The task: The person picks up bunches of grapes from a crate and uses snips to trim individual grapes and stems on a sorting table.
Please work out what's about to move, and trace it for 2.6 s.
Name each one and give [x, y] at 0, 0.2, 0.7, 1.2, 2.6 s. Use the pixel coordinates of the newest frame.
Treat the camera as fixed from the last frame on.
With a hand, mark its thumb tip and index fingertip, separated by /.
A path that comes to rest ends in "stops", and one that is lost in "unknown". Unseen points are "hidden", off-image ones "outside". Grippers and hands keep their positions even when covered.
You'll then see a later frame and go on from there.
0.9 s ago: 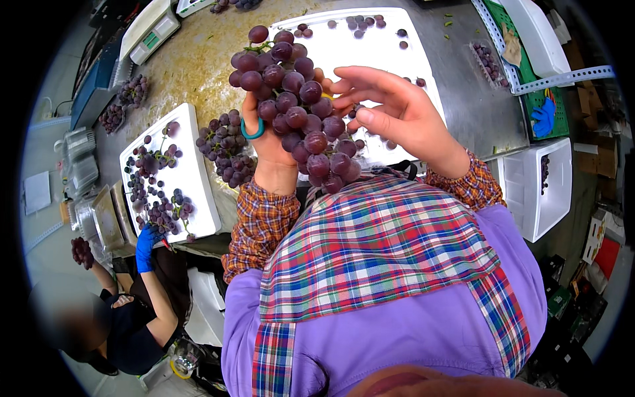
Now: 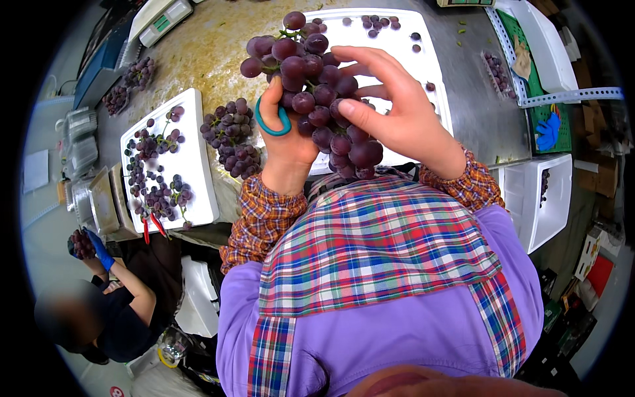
large purple grape bunch: [317, 94] [314, 96] [314, 100] [302, 107] [351, 97]
teal and yellow snips: [276, 112] [274, 113] [270, 116] [264, 128] [294, 108]
left hand: [268, 80]/[301, 55] [264, 83]/[297, 57] [264, 80]/[306, 59] [237, 96]/[295, 56] [310, 96]/[300, 81]
right hand: [345, 106]/[338, 55] [341, 104]/[334, 55] [362, 94]/[352, 55] [364, 106]/[345, 74] [380, 81]/[348, 66]

